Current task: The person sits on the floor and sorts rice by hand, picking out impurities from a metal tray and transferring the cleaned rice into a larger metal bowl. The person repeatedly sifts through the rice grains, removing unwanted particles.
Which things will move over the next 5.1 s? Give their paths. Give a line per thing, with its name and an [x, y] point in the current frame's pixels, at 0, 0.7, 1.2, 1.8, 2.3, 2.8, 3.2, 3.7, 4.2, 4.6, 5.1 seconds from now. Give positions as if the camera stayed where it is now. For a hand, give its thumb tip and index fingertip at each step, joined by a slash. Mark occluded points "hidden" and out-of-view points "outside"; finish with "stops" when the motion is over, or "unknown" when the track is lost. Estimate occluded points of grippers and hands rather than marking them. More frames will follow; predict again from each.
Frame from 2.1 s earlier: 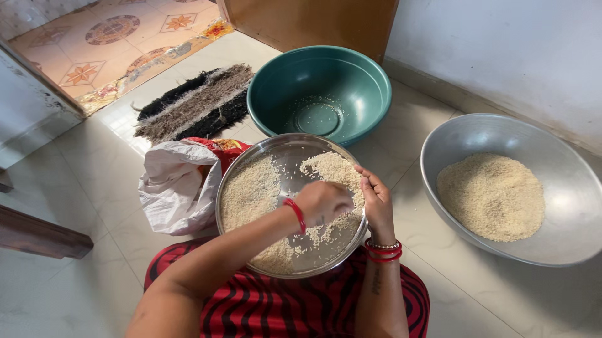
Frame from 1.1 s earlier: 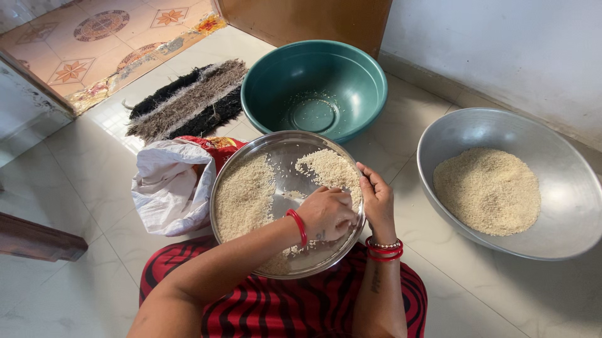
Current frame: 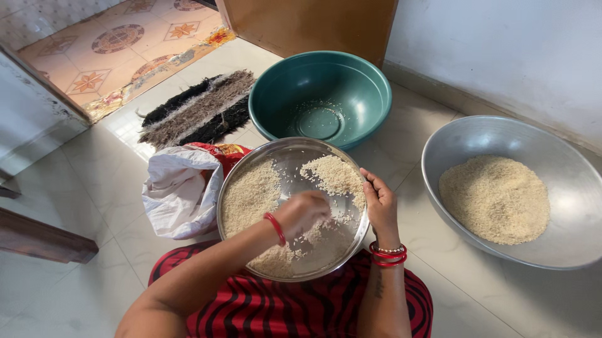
left hand: [328, 216]/[331, 218] [314, 200]/[329, 202] [316, 224]/[319, 208] [300, 199]/[309, 198] [302, 192]/[305, 196] [292, 203]/[306, 204] [282, 208]/[296, 199] [309, 227]/[306, 195] [301, 229]/[317, 225] [299, 237]/[318, 237] [305, 241]/[318, 241]

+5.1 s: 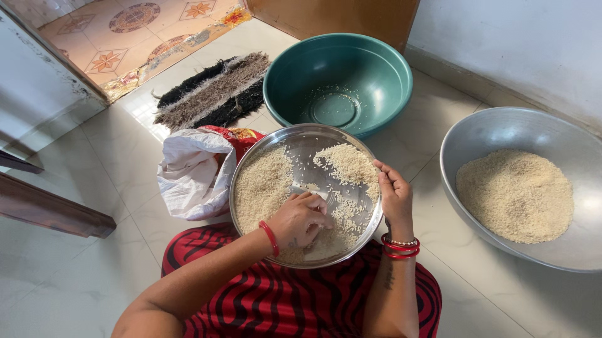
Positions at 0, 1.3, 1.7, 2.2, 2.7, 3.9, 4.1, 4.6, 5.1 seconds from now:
left hand: [316, 229]/[329, 229] [325, 201]/[321, 202] [323, 112]/[320, 87] [352, 228]/[346, 188] [369, 249]/[380, 212] [338, 193]/[347, 191] [338, 177]/[345, 180] [332, 184]/[340, 184] [342, 201]/[344, 201]

